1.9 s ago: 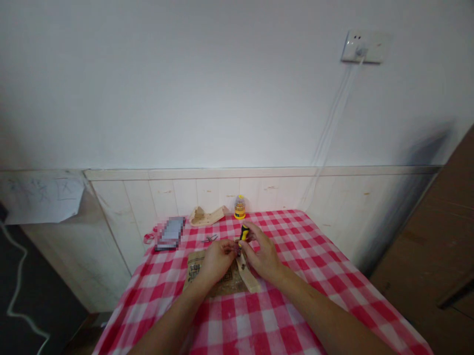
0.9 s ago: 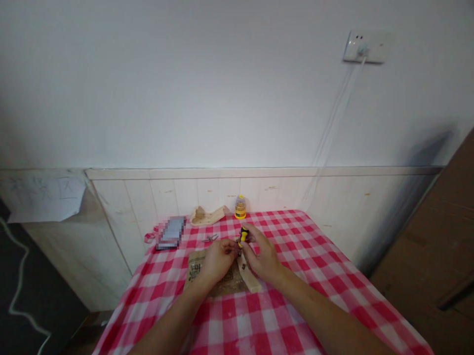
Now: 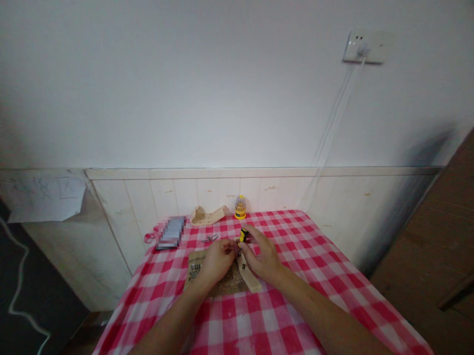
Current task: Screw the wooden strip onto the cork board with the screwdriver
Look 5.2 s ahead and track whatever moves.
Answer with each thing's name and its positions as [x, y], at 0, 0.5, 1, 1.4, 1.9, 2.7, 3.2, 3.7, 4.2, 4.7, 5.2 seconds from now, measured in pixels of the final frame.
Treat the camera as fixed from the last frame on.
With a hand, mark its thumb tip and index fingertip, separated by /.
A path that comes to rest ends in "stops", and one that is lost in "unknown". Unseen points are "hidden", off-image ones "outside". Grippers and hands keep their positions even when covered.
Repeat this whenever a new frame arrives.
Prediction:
left hand: [236, 251]/[242, 249] [235, 253]/[242, 249] [236, 253]/[243, 248] [236, 252]/[240, 249] [234, 251]/[239, 247] [238, 263]/[245, 266] [236, 266]/[245, 268] [236, 267]/[246, 271] [233, 268]/[243, 272] [234, 266]/[245, 269] [229, 251]/[233, 251]

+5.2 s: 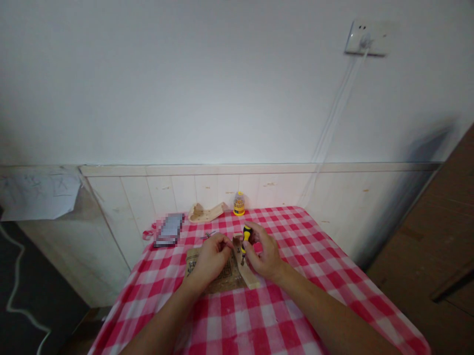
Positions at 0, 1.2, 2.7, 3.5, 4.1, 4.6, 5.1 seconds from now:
left hand: [227, 248]/[231, 247] [231, 249]/[237, 252] [229, 248]/[237, 247] [231, 250]/[238, 248] [233, 251]/[242, 253] stops

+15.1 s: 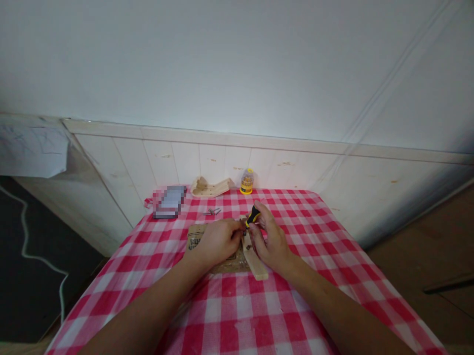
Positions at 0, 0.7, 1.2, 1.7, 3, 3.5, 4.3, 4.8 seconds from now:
left hand: [240, 230]/[243, 235] [241, 234]/[245, 239] [239, 238]/[243, 245] [239, 239]/[241, 246] [238, 240]/[244, 243] [237, 238]/[242, 241] stops

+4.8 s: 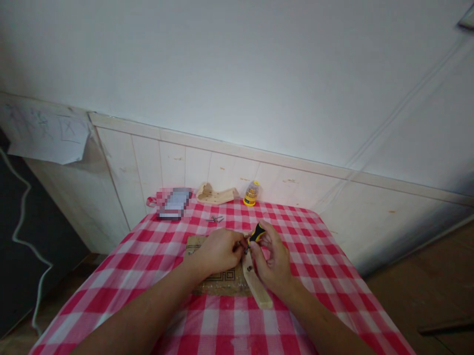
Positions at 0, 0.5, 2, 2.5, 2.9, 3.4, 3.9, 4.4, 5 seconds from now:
light wooden strip: [253, 277] [253, 277] [250, 265] stops
left hand: [239, 247]/[243, 251] [239, 246]/[241, 251] [242, 250]/[245, 256] [240, 256]/[246, 263] stops

